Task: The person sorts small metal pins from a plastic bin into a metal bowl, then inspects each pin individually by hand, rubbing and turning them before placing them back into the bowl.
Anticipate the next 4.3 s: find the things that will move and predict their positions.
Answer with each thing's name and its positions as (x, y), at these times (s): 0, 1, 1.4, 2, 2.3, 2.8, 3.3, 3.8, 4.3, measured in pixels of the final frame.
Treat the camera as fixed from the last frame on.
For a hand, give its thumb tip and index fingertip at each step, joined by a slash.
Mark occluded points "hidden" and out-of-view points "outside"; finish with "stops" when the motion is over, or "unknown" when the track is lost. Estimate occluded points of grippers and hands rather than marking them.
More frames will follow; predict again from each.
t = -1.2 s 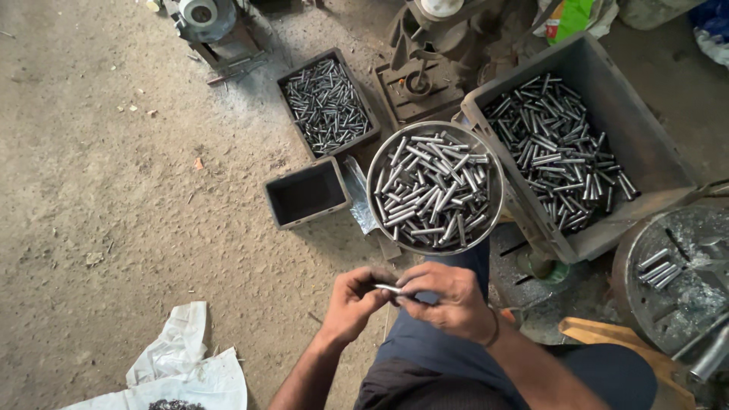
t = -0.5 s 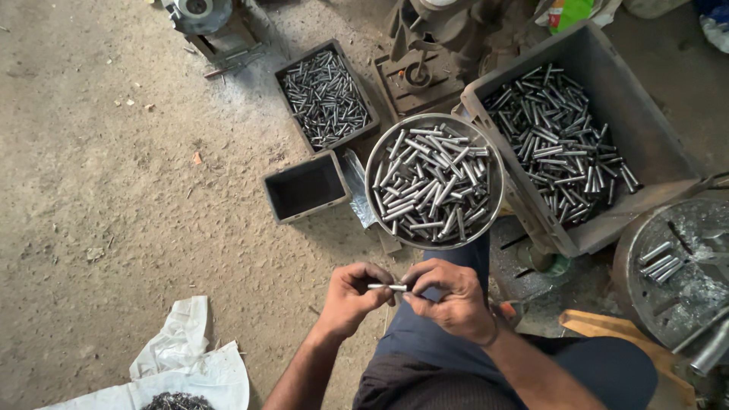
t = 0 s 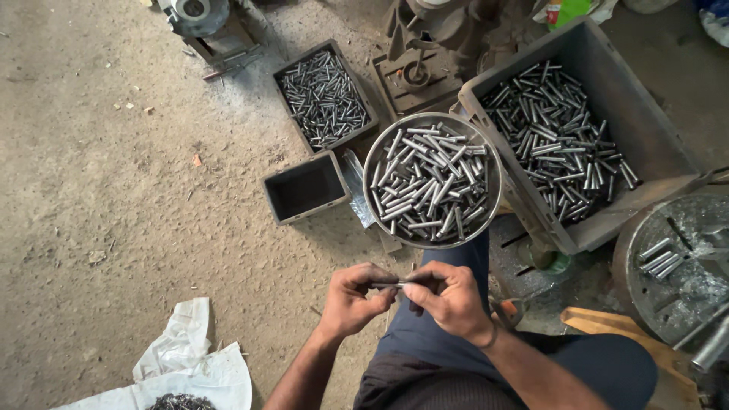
small metal pin: (391, 285) (393, 284) (397, 292) (403, 292) (403, 303) (410, 295) (421, 285) (412, 288) (413, 286)
left hand: (390, 294)/(393, 284) (393, 299)/(396, 276) (403, 302)/(403, 293) (390, 299)/(399, 281) (399, 310)/(395, 300) (395, 308)/(397, 283) (376, 285)/(379, 261) (410, 299)/(409, 285) (406, 300)/(409, 280)
right hand: (406, 288)/(406, 283) (410, 295)/(411, 279) (415, 301)/(412, 289) (419, 307)/(425, 302) (424, 315)/(428, 303) (429, 307)/(436, 296) (445, 290)/(447, 282) (435, 292)/(434, 286) (435, 296)/(433, 289)

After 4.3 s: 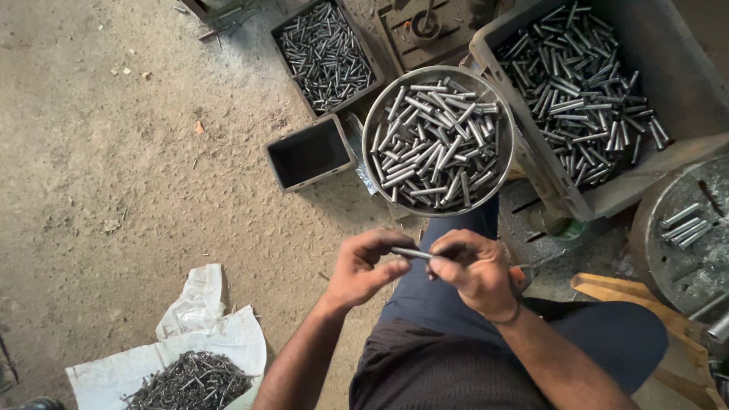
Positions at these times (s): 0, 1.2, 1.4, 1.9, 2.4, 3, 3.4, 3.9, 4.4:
left hand: (405, 267)/(409, 247) (403, 253)/(401, 227) (407, 250)/(403, 224) (365, 225)/(359, 210) (362, 216)/(338, 186) (332, 204)/(331, 176) (406, 174)/(387, 140) (444, 182)/(420, 137) (411, 165)/(398, 138)
right hand: (437, 264)/(435, 257) (431, 270)/(435, 259) (435, 267)/(434, 257) (425, 274)/(432, 265) (461, 176)/(465, 160) (514, 182)/(521, 168) (462, 139)/(487, 107) (460, 146)/(466, 123) (409, 185)/(407, 151)

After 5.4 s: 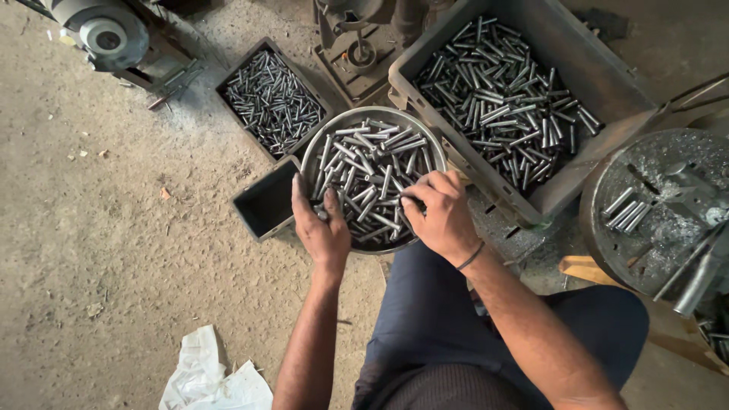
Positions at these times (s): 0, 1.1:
left hand: (329, 188)/(294, 171) (296, 157)/(269, 137)
right hand: (404, 199)/(406, 194) (551, 191)/(488, 175)

